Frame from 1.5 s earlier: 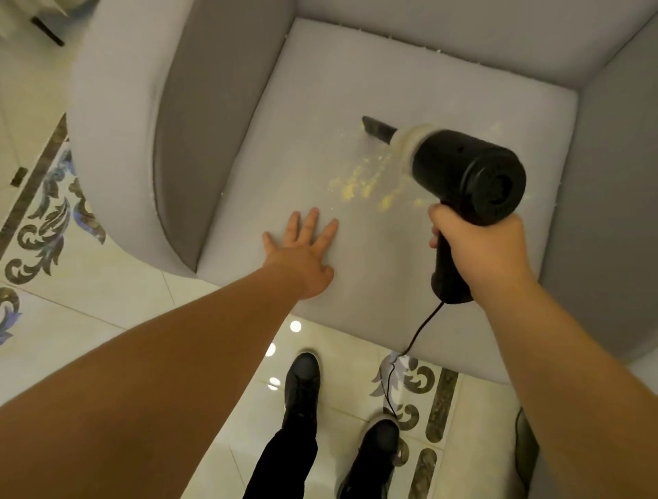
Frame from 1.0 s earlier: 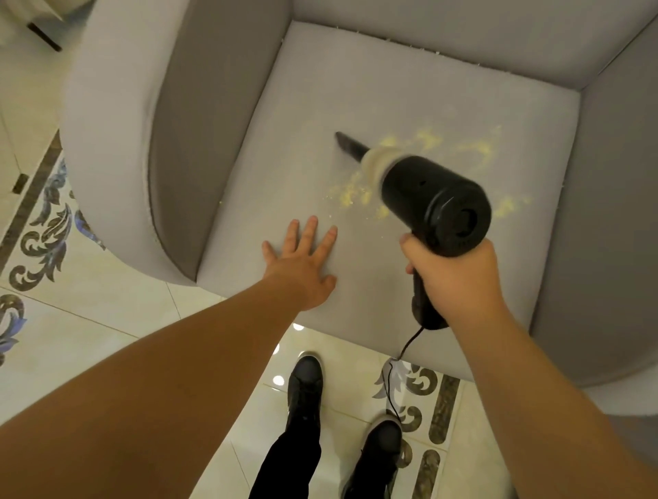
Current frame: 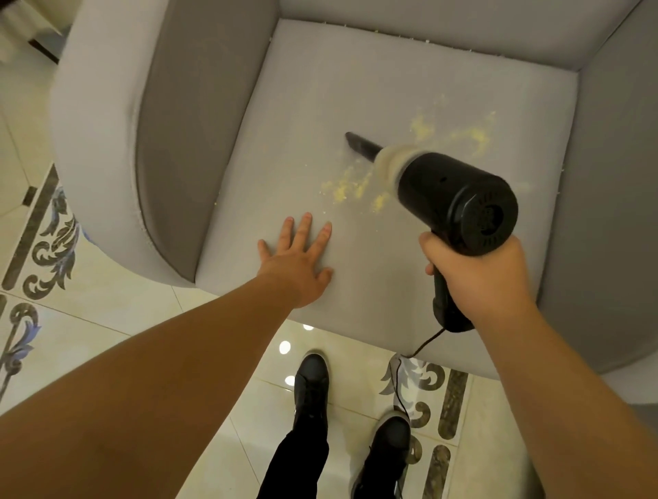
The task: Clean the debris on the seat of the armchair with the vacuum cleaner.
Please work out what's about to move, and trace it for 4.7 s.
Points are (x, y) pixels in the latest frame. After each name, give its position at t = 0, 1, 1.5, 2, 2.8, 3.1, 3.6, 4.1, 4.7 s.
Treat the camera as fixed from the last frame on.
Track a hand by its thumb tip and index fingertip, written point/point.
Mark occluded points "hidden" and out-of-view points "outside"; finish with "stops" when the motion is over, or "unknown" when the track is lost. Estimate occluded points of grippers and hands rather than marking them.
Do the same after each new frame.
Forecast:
black handheld vacuum cleaner: (440, 191) (425, 179) (460, 196) (410, 205) (427, 269) (406, 274) (447, 271) (462, 321) (489, 298)
left hand: (333, 267)/(327, 222) (330, 267)/(327, 223) (333, 270)/(327, 224) (336, 270)/(327, 223) (323, 293)/(318, 239) (319, 306)/(316, 248) (318, 304)/(316, 248) (320, 303)/(317, 247) (394, 299)/(401, 241)
right hand: (427, 240)/(436, 238) (407, 223)/(423, 214) (441, 239)/(452, 236) (396, 249)/(412, 238) (411, 315)/(433, 311) (391, 322)/(411, 315) (428, 320)/(454, 315) (437, 374)/(466, 364) (459, 346)/(489, 341)

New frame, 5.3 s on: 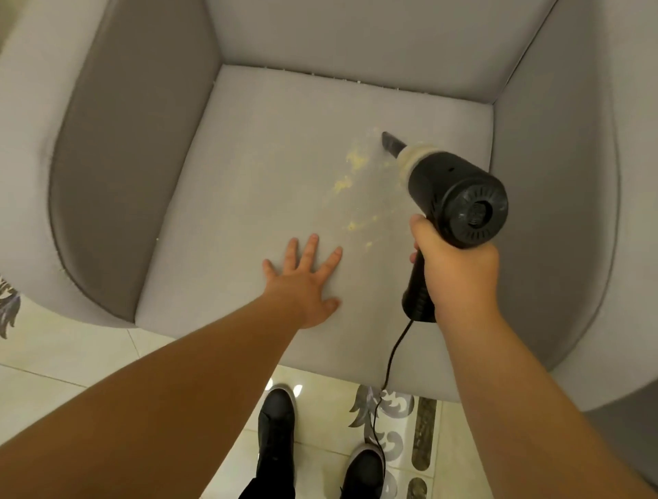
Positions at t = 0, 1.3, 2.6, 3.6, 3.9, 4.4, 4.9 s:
black handheld vacuum cleaner: (445, 188) (439, 211) (492, 221) (446, 245) (477, 260) (466, 284) (501, 319)
left hand: (340, 298)/(339, 247) (338, 297)/(339, 249) (339, 297)/(338, 248) (339, 297)/(339, 248) (339, 297)/(339, 248) (339, 297)/(339, 248) (326, 306)/(329, 257)
right hand: (416, 221)/(423, 230) (415, 253)/(426, 250) (459, 258)/(466, 261) (422, 284)/(431, 282) (445, 294)/(458, 291) (433, 319)/(449, 312) (455, 344)/(484, 346)

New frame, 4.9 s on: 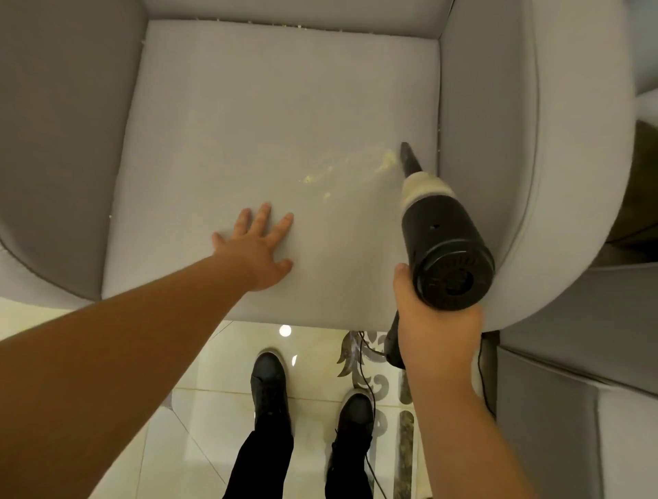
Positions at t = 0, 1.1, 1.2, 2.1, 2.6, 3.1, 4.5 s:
black handheld vacuum cleaner: (439, 237) (438, 266) (437, 269) (378, 268) (350, 307) (349, 339) (367, 144)
left hand: (291, 260)/(289, 212) (293, 266)/(288, 218) (293, 266)/(288, 217) (265, 274)/(252, 217) (255, 296)/(241, 239) (258, 300)/(244, 243) (276, 253)/(271, 199)
right hand: (401, 267)/(427, 264) (397, 303)/(413, 300) (400, 306)/(416, 301) (350, 312)/(368, 309) (325, 353)/(348, 341) (326, 394)/(358, 386) (339, 182)/(347, 184)

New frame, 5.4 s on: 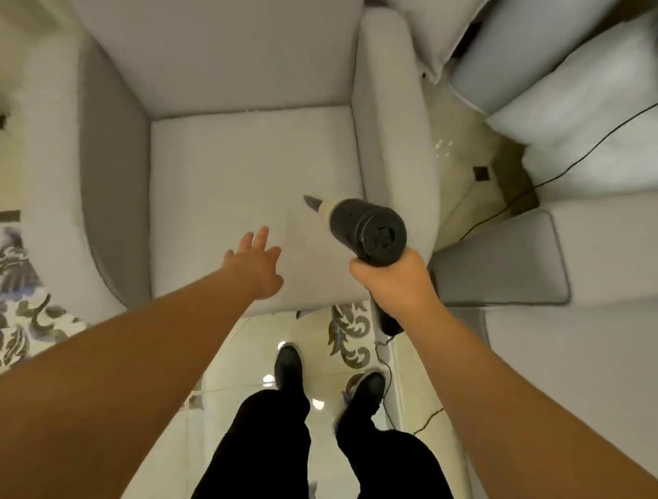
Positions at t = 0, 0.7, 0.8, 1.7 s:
black handheld vacuum cleaner: (358, 226) outside outside outside
left hand: (278, 274)/(274, 244) outside outside (633, 232)/(622, 221)
right hand: (358, 266)/(365, 269) outside outside outside

